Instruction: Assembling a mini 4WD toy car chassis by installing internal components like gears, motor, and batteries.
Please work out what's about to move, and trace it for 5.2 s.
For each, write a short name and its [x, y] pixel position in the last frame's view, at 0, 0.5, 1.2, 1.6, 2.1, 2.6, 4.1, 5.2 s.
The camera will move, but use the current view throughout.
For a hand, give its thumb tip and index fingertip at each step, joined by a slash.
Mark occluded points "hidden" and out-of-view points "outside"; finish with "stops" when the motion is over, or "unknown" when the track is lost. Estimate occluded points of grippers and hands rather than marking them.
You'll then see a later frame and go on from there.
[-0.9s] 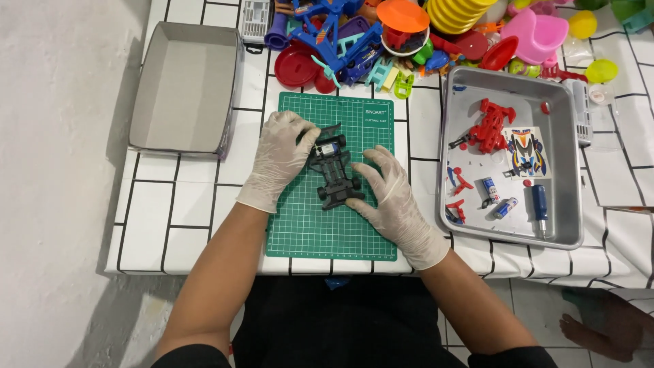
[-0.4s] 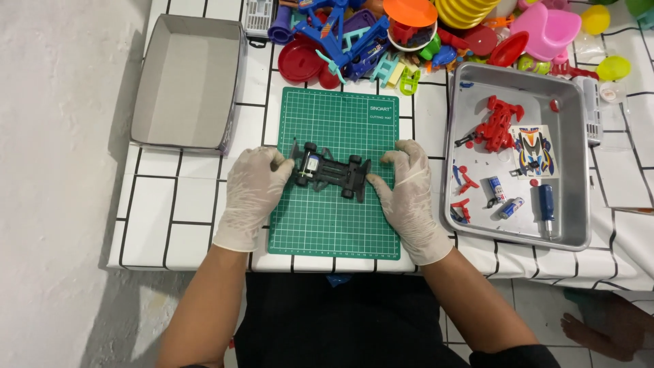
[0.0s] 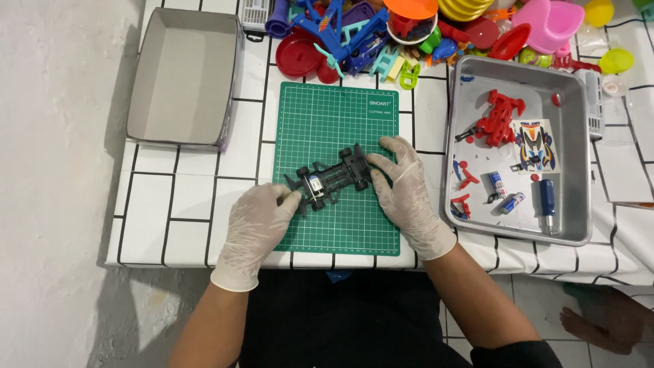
black toy car chassis: [331, 179] [334, 183] [349, 196] [348, 196] [351, 193] stops
blue and white AA battery: [497, 185] [497, 185] [497, 185] [497, 185] [497, 185] [497, 185] [420, 189] [349, 183]
left hand: [303, 195]/[296, 214] [303, 198]/[299, 182] [337, 227]/[330, 199] [339, 228]/[330, 199] [337, 226]/[326, 194] [341, 229]/[330, 195] [339, 179]/[344, 145] [345, 185]/[353, 152]
right hand: [374, 170]/[368, 159] [356, 185]/[360, 157] [360, 183]/[349, 155] [363, 179]/[349, 151] [369, 176]/[351, 151] [359, 177]/[351, 160] [423, 200]/[423, 183] [353, 197]/[354, 185]

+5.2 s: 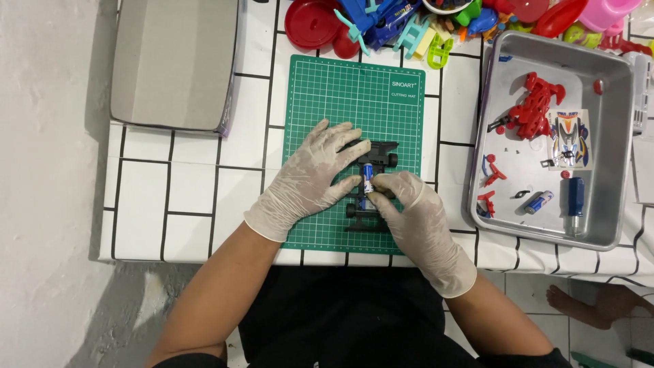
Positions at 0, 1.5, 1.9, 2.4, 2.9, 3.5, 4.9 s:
blue and white AA battery: [539, 202] [539, 202] [539, 202] [539, 202] [539, 202] [514, 183] [372, 182]
left hand: [362, 180]/[373, 143] [370, 186]/[373, 141] [368, 184]/[373, 141] [367, 187]/[375, 142] [363, 175]/[372, 143] [371, 185]/[371, 146] [371, 192]/[373, 154]
right hand: [372, 195]/[374, 182] [367, 188]/[378, 173] [382, 193]/[376, 178] [382, 197]/[374, 181] [556, 195]/[557, 181] [516, 185]/[533, 165] [373, 185]/[382, 167]

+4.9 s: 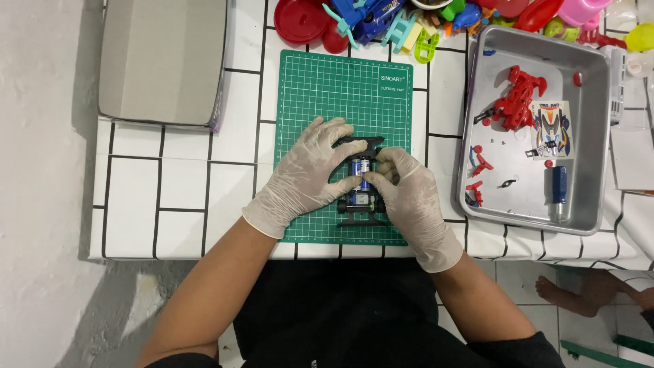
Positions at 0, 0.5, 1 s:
left hand: [365, 184]/[366, 146] [366, 187]/[370, 127] [368, 193]/[369, 123]

